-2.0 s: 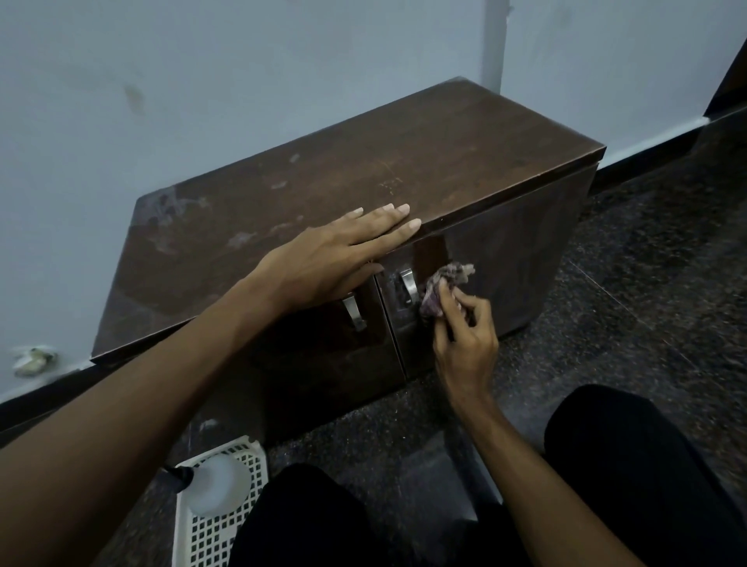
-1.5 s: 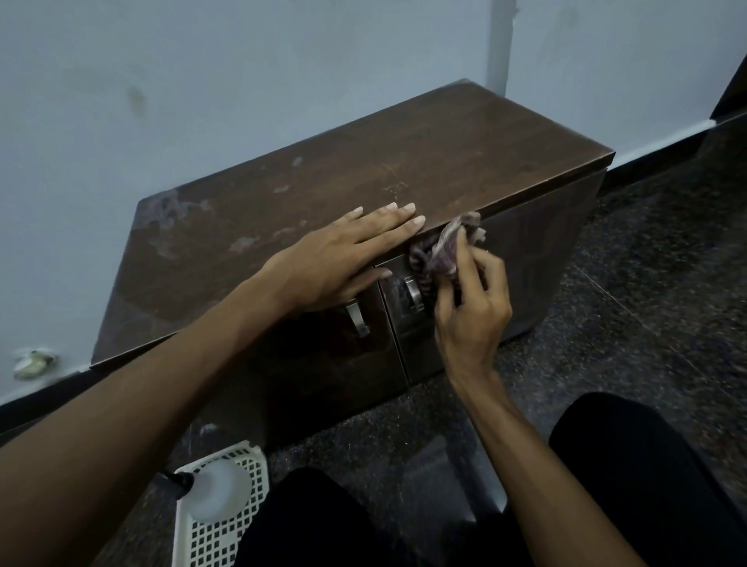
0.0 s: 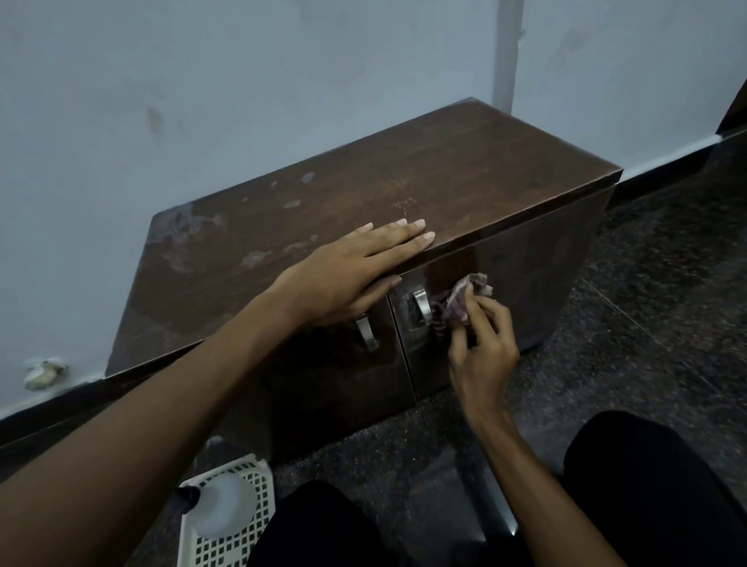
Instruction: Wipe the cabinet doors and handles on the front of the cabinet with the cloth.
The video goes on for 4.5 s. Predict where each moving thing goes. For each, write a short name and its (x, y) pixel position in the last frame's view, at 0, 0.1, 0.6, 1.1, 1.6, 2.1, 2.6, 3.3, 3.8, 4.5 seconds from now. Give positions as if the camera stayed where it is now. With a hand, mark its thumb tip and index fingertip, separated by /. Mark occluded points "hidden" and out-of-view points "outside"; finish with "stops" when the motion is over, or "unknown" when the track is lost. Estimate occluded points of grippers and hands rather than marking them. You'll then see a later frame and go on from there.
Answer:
striped maroon cloth: (462, 299) (460, 289) (439, 273) (395, 327) (396, 316) (395, 321) (397, 320) (396, 351) (396, 332) (393, 326)
right hand: (463, 317)/(470, 286) (457, 308)/(467, 275) (441, 293)/(451, 259) (399, 348)/(405, 325) (390, 331)/(400, 302) (403, 300)/(407, 297) (415, 289)/(426, 276) (399, 359)/(404, 330) (390, 337)/(419, 307) (378, 345)/(407, 308)

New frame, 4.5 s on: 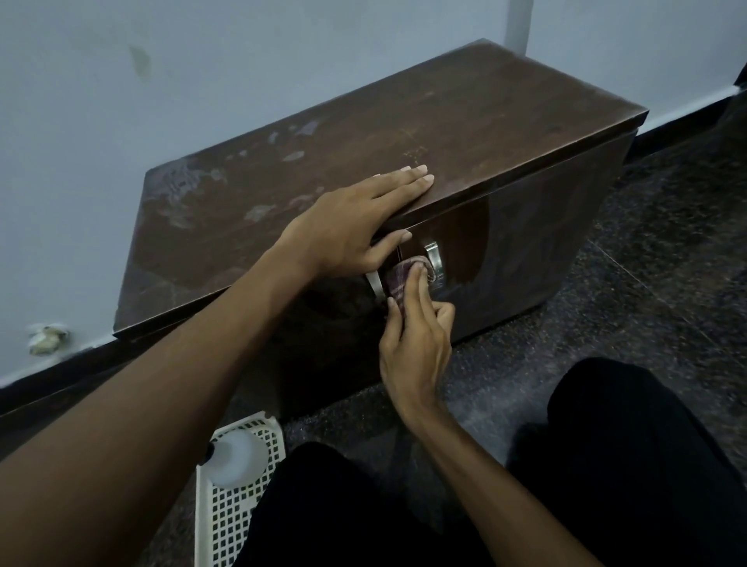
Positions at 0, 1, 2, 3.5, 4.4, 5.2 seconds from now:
striped maroon cloth: (404, 281) (429, 277) (437, 253) (462, 252) (468, 292) (412, 317)
right hand: (389, 300)/(417, 262) (425, 293)/(442, 264) (436, 268)/(437, 237) (460, 274)/(460, 238) (466, 293)/(477, 269) (418, 311)/(426, 296)

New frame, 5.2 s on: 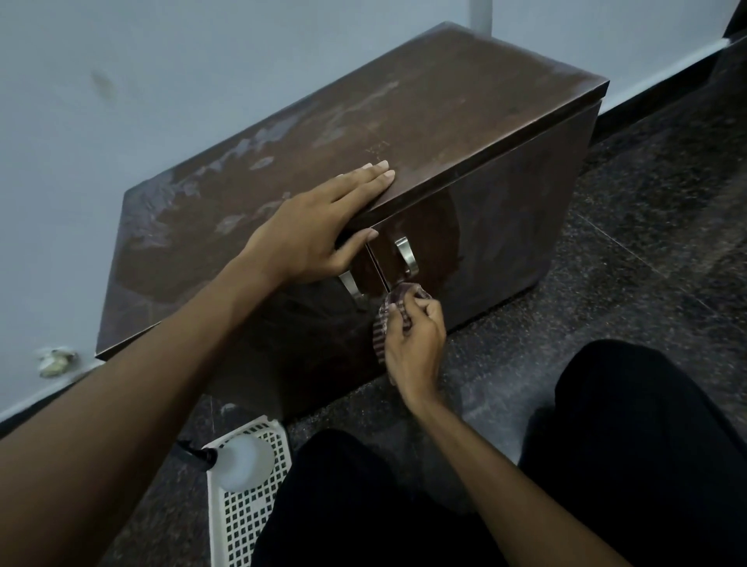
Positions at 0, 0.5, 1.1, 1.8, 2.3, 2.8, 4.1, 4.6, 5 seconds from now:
striped maroon cloth: (393, 312) (399, 330) (377, 314) (359, 325) (347, 335) (288, 315) (285, 303) (298, 290) (317, 318)
left hand: (372, 230)/(386, 167) (372, 230)/(382, 169) (373, 230)/(382, 171) (376, 231)/(382, 173) (374, 224)/(381, 174) (328, 252)/(340, 192) (295, 245)/(311, 204) (278, 233)/(303, 202) (277, 233)/(302, 202)
right hand: (398, 306)/(406, 290) (398, 327)/(409, 309) (371, 321)/(378, 290) (353, 326)/(358, 298) (345, 341)/(349, 310) (302, 296)/(303, 275) (282, 341)/(263, 298) (290, 318)/(281, 278) (315, 343)/(307, 304)

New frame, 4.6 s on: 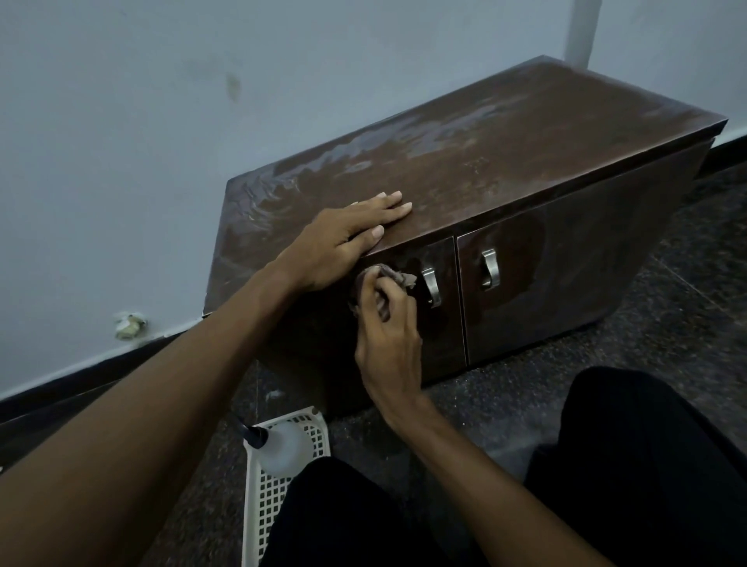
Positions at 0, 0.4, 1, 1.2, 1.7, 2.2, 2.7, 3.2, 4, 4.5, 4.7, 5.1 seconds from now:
striped maroon cloth: (383, 285) (390, 316) (386, 308) (389, 285) (397, 290) (370, 298) (398, 303) (411, 283) (418, 296) (443, 270) (456, 284) (460, 290)
left hand: (377, 229)/(404, 203) (376, 229)/(403, 203) (375, 229)/(404, 203) (376, 229)/(405, 202) (377, 230)/(405, 203) (377, 230)/(404, 204) (377, 230)/(406, 204) (378, 231)/(406, 205) (402, 256)/(406, 204) stops
right hand: (371, 310)/(370, 271) (383, 340)/(384, 301) (382, 335)/(382, 292) (385, 287)/(414, 249) (403, 278)/(440, 245) (368, 296)/(394, 262) (413, 282)/(445, 251) (427, 261)/(454, 234) (439, 261)/(449, 244) (451, 282)/(451, 251) (457, 303)/(450, 271) (463, 304)/(449, 278)

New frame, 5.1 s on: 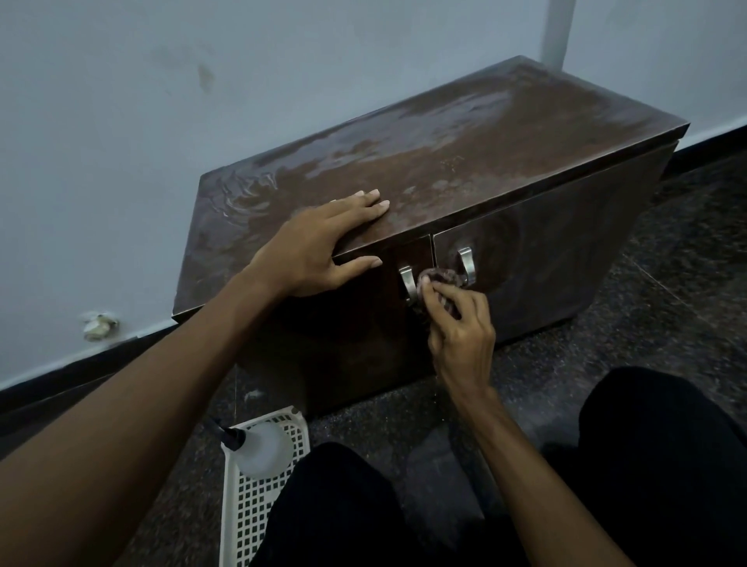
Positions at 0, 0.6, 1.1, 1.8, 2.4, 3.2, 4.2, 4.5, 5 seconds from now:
striped maroon cloth: (438, 288) (434, 294) (422, 296) (424, 304) (422, 255) (434, 268) (438, 259) (487, 254) (491, 284)
left hand: (377, 257)/(384, 199) (376, 256)/(383, 198) (378, 256)/(384, 198) (378, 257)/(384, 197) (377, 257)/(383, 197) (379, 257)/(385, 197) (436, 233)/(390, 204) stops
right hand: (440, 302)/(427, 275) (441, 312)/(425, 288) (431, 309)/(420, 283) (432, 316)/(421, 290) (433, 271)/(434, 240) (433, 276)/(444, 245) (440, 266)/(444, 233) (515, 233)/(524, 211) (492, 292)/(482, 261)

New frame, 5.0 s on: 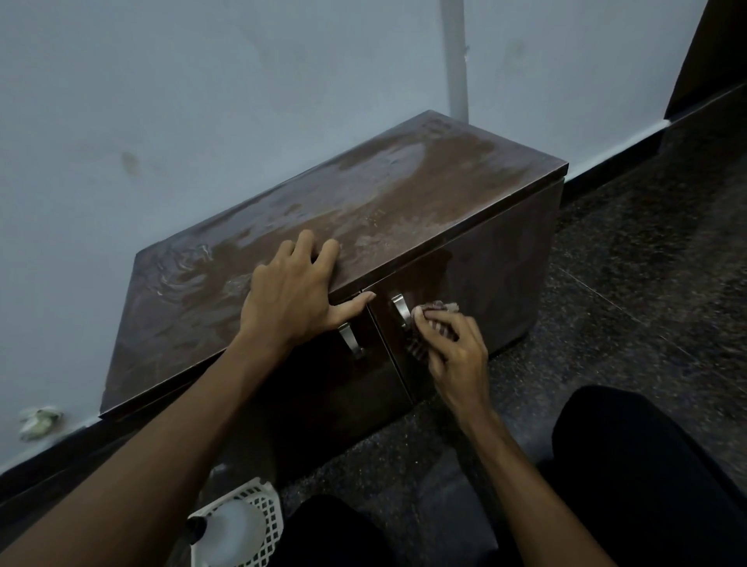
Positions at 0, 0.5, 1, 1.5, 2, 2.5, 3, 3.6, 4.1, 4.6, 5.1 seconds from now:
striped maroon cloth: (430, 325) (429, 318) (426, 303) (417, 288) (379, 386) (369, 357) (370, 353) (384, 373) (440, 277) (444, 338) (400, 370)
right hand: (432, 332)/(416, 305) (436, 328)/(427, 303) (429, 318)/(427, 302) (423, 301)/(418, 287) (393, 352)/(399, 341) (387, 326)/(386, 331) (384, 321)/(378, 328) (393, 345)/(393, 349) (440, 262)/(450, 250) (446, 325)/(451, 319) (400, 355)/(402, 345)

